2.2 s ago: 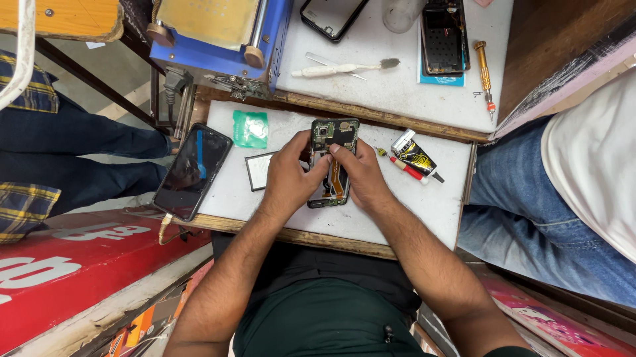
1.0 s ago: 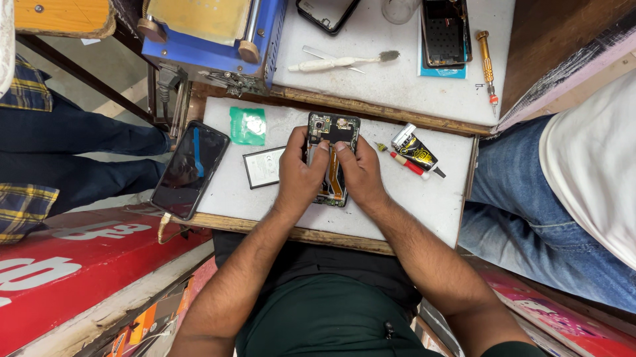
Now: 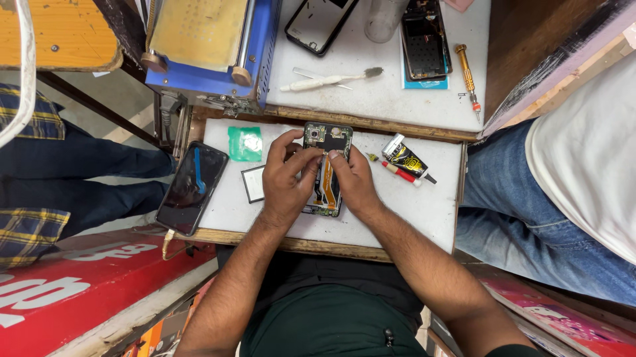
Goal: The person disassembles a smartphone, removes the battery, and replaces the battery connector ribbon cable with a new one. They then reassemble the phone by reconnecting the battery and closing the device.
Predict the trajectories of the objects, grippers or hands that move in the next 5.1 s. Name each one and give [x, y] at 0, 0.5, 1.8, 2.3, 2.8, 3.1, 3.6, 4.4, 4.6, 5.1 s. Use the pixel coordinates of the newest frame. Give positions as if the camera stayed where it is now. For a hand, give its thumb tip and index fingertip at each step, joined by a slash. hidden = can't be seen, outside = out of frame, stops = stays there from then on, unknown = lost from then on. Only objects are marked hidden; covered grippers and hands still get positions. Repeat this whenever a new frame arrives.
black smartphone with open back: [325, 169] [325, 169] [329, 172] [353, 159] [343, 154] [339, 158] [332, 155] [329, 158] [326, 158] [335, 153]
white-labelled phone battery: [264, 182] [264, 182] [264, 182] [275, 181] [252, 197] [273, 198] [321, 169] [322, 168] [321, 168] [329, 166]
left hand: [317, 158]/[319, 149] [320, 157]/[318, 149] [324, 156]/[312, 135] [280, 203]/[274, 167] [245, 205]/[251, 162] [252, 200]/[275, 167] [335, 189]/[341, 158] [332, 188]/[340, 157] [330, 190]/[341, 157] [341, 186]/[330, 155]
right hand: [332, 152]/[322, 151] [331, 152]/[322, 153] [332, 154]/[327, 145] [353, 141]/[354, 133] [375, 126]/[343, 114] [380, 127]/[337, 115] [369, 138]/[337, 117] [364, 139]/[333, 119] [361, 138]/[333, 119] [367, 133]/[336, 114]

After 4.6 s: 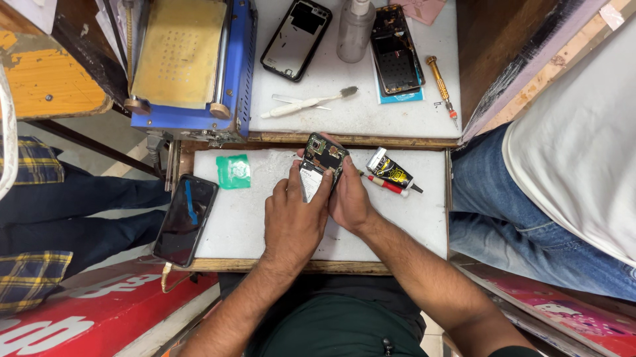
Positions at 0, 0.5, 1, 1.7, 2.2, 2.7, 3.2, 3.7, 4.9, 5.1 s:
black smartphone with open back: [317, 175] [325, 169] [323, 175] [303, 173] [301, 177] [305, 169] [305, 169] [305, 171] [307, 168] [307, 166]
white-labelled phone battery: [311, 185] [320, 183] [316, 187] [298, 186] [299, 191] hidden hidden hidden hidden hidden
left hand: [323, 205]/[330, 172] [334, 201]/[320, 172] [305, 204]/[298, 183] [306, 204]/[288, 189] [267, 197]/[304, 181] [322, 194]/[293, 146] [325, 195]/[293, 145] [327, 199]/[293, 149] [330, 192]/[294, 144] [331, 188]/[295, 140]
right hand: [349, 152]/[320, 136] [355, 146]/[323, 131] [328, 178]/[317, 141] [307, 185]/[304, 169] [308, 184]/[301, 166] [318, 172]/[313, 146] [323, 169]/[316, 152] [324, 171]/[318, 157] [322, 162]/[315, 148] [321, 158]/[314, 143]

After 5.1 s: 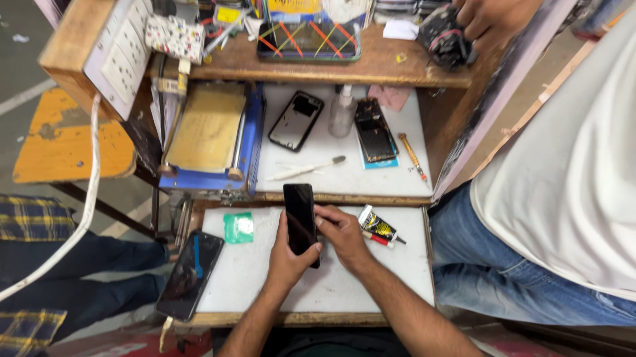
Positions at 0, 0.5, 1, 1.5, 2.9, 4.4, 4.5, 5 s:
black smartphone with open back: [301, 224] [302, 225] [304, 226] [298, 228] [311, 219] [314, 227] [314, 227] [324, 218]
left hand: [323, 244]/[290, 201] [324, 244]/[291, 202] [323, 250]/[291, 207] [318, 253]/[287, 211] [304, 233]/[293, 208] [308, 233]/[307, 216] [308, 233]/[307, 215] [298, 234]/[303, 222]
right hand: [314, 216]/[307, 203] [315, 217]/[309, 205] [318, 219]/[310, 207] [312, 222]/[305, 209] [327, 206]/[320, 196] [321, 224]/[316, 217] [322, 223]/[317, 215] [336, 215]/[330, 208]

